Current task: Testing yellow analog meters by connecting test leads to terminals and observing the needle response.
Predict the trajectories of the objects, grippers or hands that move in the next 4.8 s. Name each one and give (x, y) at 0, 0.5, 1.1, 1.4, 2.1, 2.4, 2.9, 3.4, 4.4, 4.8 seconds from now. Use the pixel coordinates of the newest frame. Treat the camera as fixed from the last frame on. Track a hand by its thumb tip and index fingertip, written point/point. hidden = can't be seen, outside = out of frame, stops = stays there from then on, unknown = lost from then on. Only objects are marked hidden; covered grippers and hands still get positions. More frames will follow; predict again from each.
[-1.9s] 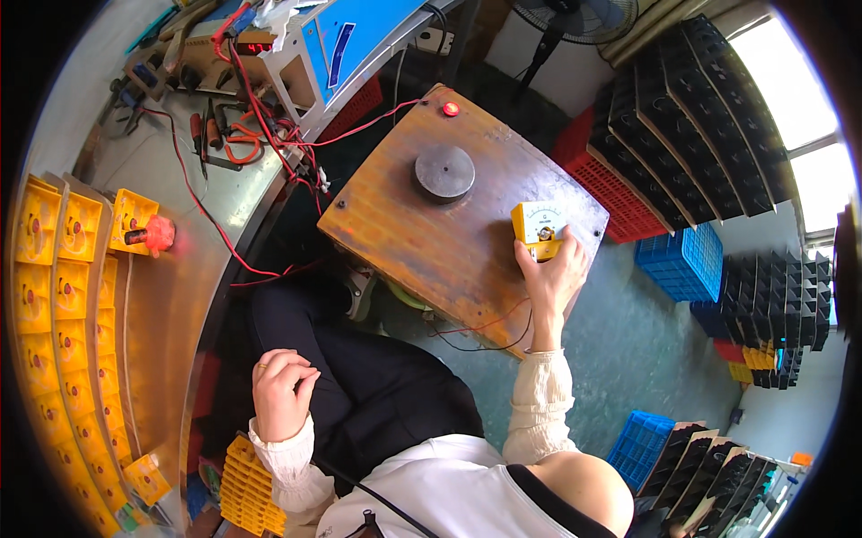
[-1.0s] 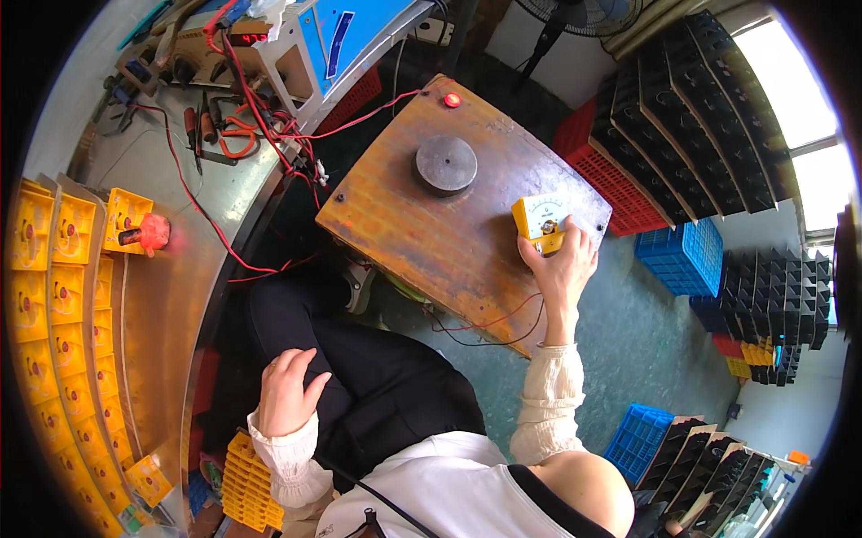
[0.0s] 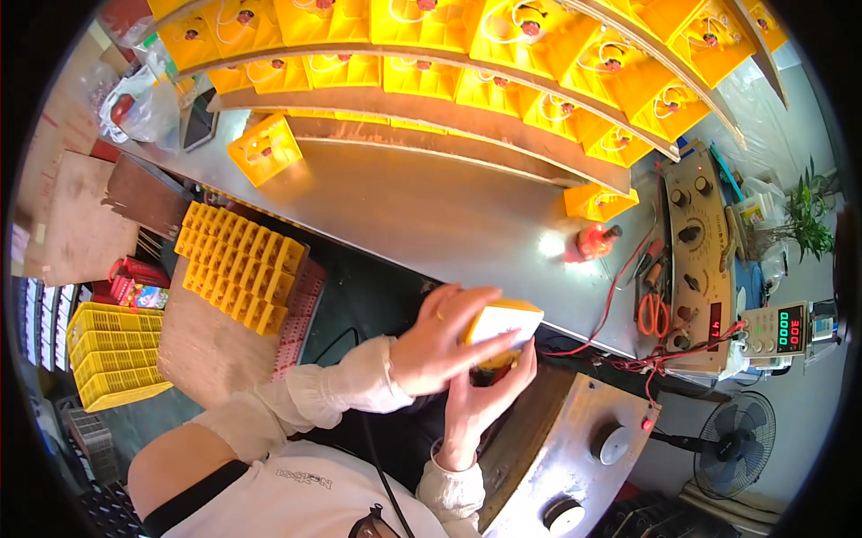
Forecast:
yellow analog meter: (501, 334) (487, 298) (483, 301) (473, 303) (459, 292) (292, 237) (201, 265) hidden hidden hidden
red alligator clip test lead: hidden (501, 349) (496, 351) (486, 360) (532, 399) (457, 363) (472, 364) (484, 364) (507, 391) (498, 383)
black alligator clip test lead: hidden (463, 344) (458, 346) (447, 354) hidden hidden hidden hidden hidden hidden
left hand: (469, 369)/(515, 324) (449, 335)/(478, 252) (444, 333)/(475, 250) (439, 340)/(456, 237) (445, 335)/(439, 254) (313, 271)/(251, 235) (182, 276)/(186, 281) (171, 293)/(163, 289) unknown
right hand: (473, 355)/(537, 345) (488, 358)/(506, 354) (489, 357)/(500, 351) (475, 363)/(491, 358) (513, 389)/(516, 390) (442, 355)/(454, 351) (516, 386)/(531, 385) (479, 360)/(491, 355) (498, 382)/(507, 376) (486, 372)/(497, 369)

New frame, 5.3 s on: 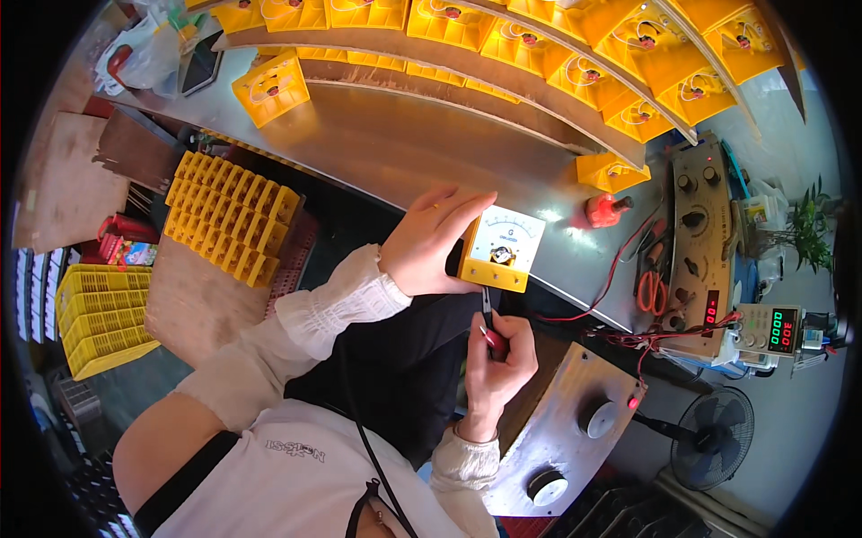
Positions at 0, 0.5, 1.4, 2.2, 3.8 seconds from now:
yellow analog meter: (501, 247) (500, 256) (494, 253) (550, 482) (558, 487)
red alligator clip test lead: (494, 340) (511, 328) (510, 308) hidden hidden
black alligator clip test lead: (488, 315) (472, 306) (467, 299) hidden hidden
left hand: (476, 283)/(496, 196) (462, 286)/(491, 205) (455, 285)/(485, 200) (484, 371)/(489, 369) (474, 377)/(499, 366)
right hand: (479, 316)/(492, 324) (492, 321)/(514, 320) (497, 306)/(518, 303) (538, 476)/(556, 498) (544, 481)/(563, 497)

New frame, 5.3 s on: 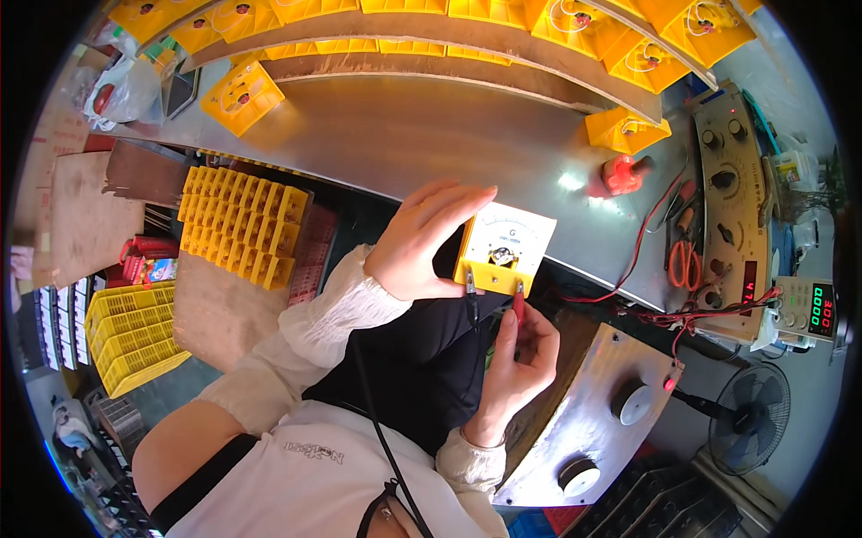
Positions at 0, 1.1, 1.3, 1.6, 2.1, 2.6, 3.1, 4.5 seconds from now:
yellow analog meter: (504, 249) (480, 265) (291, 188) (156, 239) (197, 229) hidden hidden hidden
red alligator clip test lead: (519, 307) (505, 349) (450, 309) (519, 306) (536, 339) (490, 304) (502, 311) (536, 308)
black alligator clip test lead: (473, 304) (497, 326) hidden hidden hidden hidden hidden (486, 289)
left hand: (464, 284)/(492, 190) (469, 292)/(444, 207) (312, 221)/(247, 193) (154, 241)/(159, 247) (195, 248)/(188, 249) (250, 232)/(228, 215) unknown
right hand: (506, 315)/(523, 310) (495, 334)/(510, 325) (433, 300)/(446, 289) (497, 292)/(512, 290) (518, 326)/(531, 325) (476, 295)/(485, 290) (488, 301)/(497, 295) (526, 308)/(542, 312)

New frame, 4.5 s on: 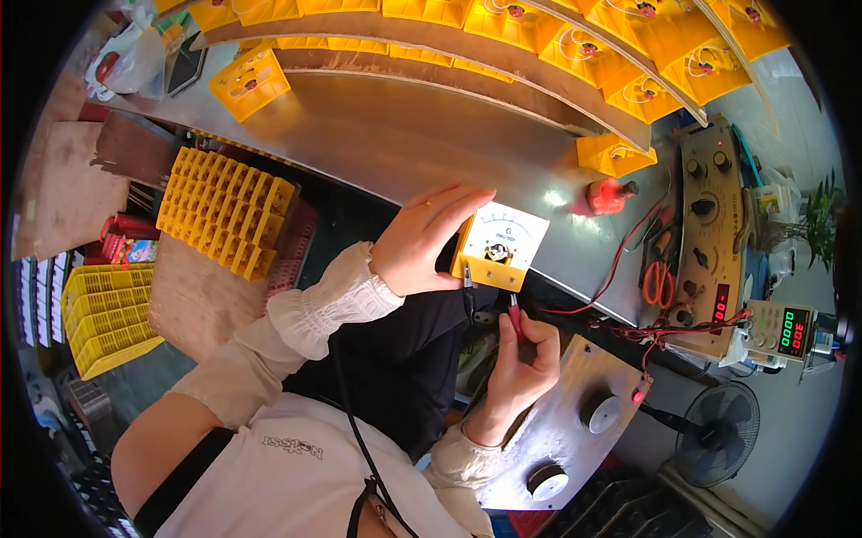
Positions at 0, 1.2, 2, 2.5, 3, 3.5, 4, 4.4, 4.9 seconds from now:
yellow analog meter: (500, 246) (497, 240) (238, 304) (254, 269) (254, 283) (253, 298) stops
red alligator clip test lead: (515, 317) (533, 316) (483, 299) (492, 329) (509, 340) (493, 318) (478, 351) (516, 361) (494, 361)
left hand: (464, 279)/(492, 196) (473, 274)/(480, 191) (236, 301)/(242, 309) (275, 268)/(241, 246) (268, 249)/(249, 225) unknown
right hand: (505, 317)/(520, 321) (530, 314)/(539, 313) (467, 289)/(477, 282) (479, 319)/(488, 313) (502, 329)/(510, 324) (483, 309)/(492, 305) (473, 343)/(484, 340) (509, 351)/(518, 350) (487, 355)/(497, 352)

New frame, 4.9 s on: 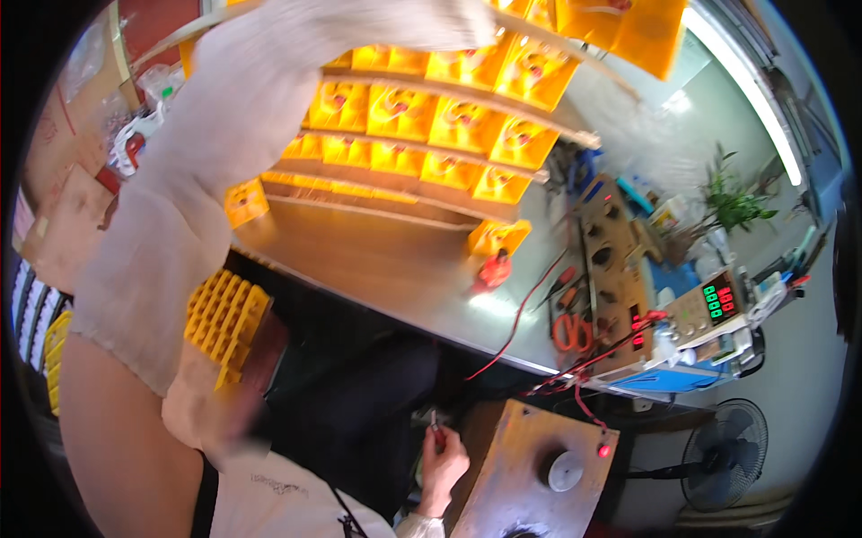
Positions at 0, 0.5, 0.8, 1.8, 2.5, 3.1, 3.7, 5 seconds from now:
yellow analog meter: hidden (438, 263) (434, 296) (408, 322) (409, 323) (408, 320) (407, 318) outside
yellow analog meter: (622, 24) (441, 239) (428, 238) stops
red alligator clip test lead: (438, 436) (432, 430) (432, 435) (394, 377) (416, 378) (432, 368) (430, 368) hidden
left hand: outside (418, 255)/(441, 230) (414, 342)/(447, 281) (385, 352)/(392, 281) (384, 355)/(393, 283) (387, 356)/(392, 281) (390, 356)/(390, 279) (390, 428)/(418, 414)
right hand: (430, 430)/(440, 428) (425, 425)/(435, 421) (422, 426)/(431, 420) (382, 371)/(390, 368) (391, 371)/(424, 362) (424, 367)/(433, 367) (416, 363)/(434, 358) outside

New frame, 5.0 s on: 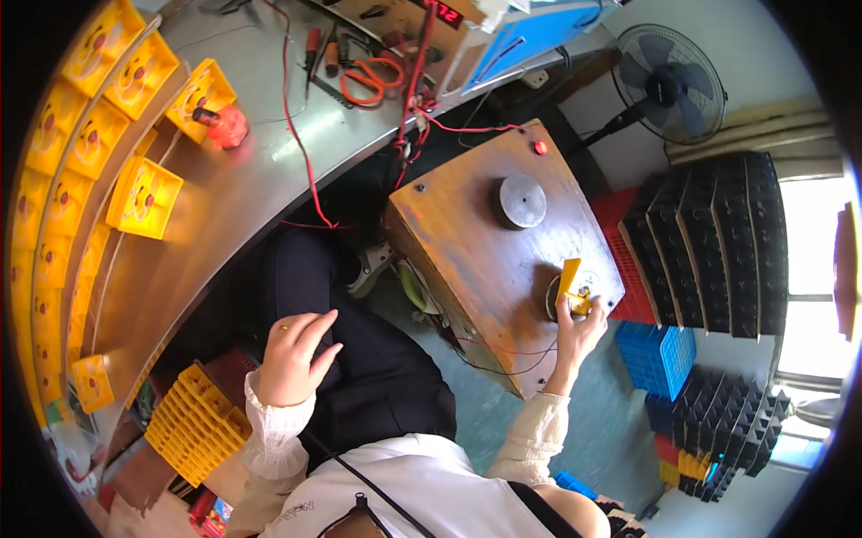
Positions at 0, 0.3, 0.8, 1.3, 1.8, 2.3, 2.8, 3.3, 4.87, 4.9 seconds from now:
yellow analog meter: (576, 288) (578, 280) (214, 291) (208, 292) (205, 310) (190, 342) (209, 326) (225, 304) hidden hidden
yellow analog meter: (147, 198) (147, 198) (147, 198) (147, 198) (147, 198) (147, 198) (147, 198) (147, 198) (164, 193) (171, 204)
red alligator clip test lead: hidden hidden (262, 304) (270, 295) (279, 313) (266, 324) (282, 320) (318, 337) (387, 290) (397, 289)
black alligator clip test lead: hidden hidden (232, 336) (225, 337) (226, 356) (217, 386) (235, 374) (288, 326) (371, 276) (381, 275)
left hand: (333, 349)/(331, 314) (322, 356)/(313, 322) (248, 322)/(172, 289) (245, 323)/(163, 289) (243, 336)/(155, 303) (236, 359)/(139, 341) (254, 353)/(149, 330) (263, 320)/(178, 307) (185, 208)/(151, 190) (191, 219)/(158, 201)
right hand: (561, 297)/(597, 296) (559, 291)/(593, 289) (245, 331)/(245, 252) (266, 313)/(274, 282) (272, 324)/(278, 305) (264, 333)/(264, 315) (277, 328)/(279, 311) (307, 338)/(310, 320) (356, 274)/(362, 261) (369, 276)/(375, 265)

